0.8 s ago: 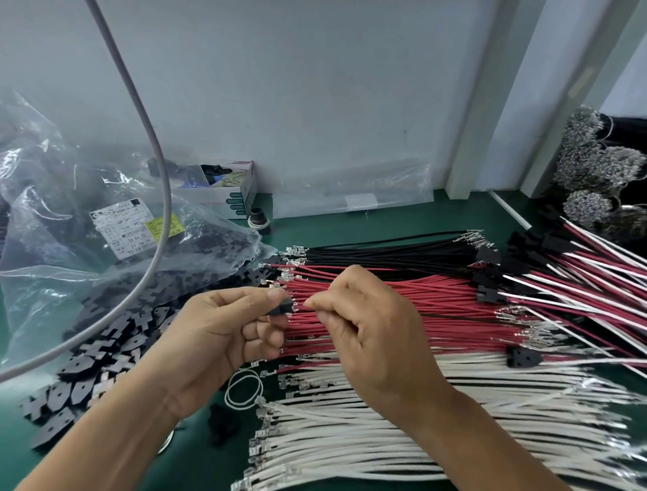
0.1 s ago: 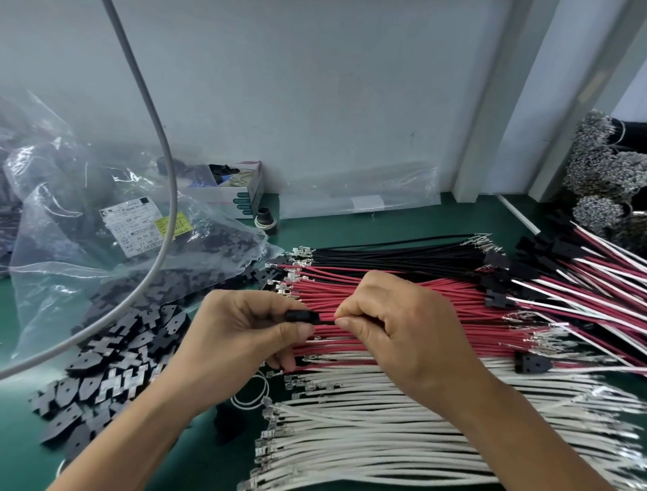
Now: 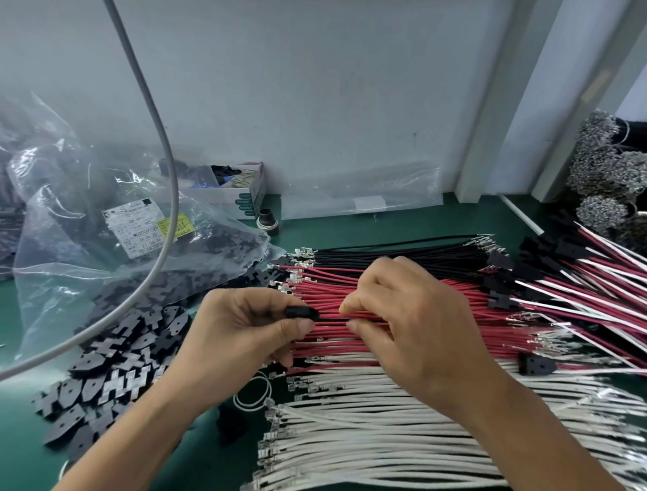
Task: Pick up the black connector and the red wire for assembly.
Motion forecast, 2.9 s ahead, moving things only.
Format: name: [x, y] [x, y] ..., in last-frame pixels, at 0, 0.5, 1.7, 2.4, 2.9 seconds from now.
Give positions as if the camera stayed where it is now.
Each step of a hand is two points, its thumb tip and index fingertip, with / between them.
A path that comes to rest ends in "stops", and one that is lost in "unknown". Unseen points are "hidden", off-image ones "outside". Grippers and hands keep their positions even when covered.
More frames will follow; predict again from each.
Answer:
red wire with metal terminals: [349, 318] [346, 318] [330, 318] [326, 320] [320, 318]
white wire with metal terminals: hidden [347, 383] [474, 325] stops
right hand: [341, 325]/[345, 320] [348, 370]/[350, 370] [341, 316]/[340, 317] [337, 312]/[343, 317] [332, 301]/[343, 310]

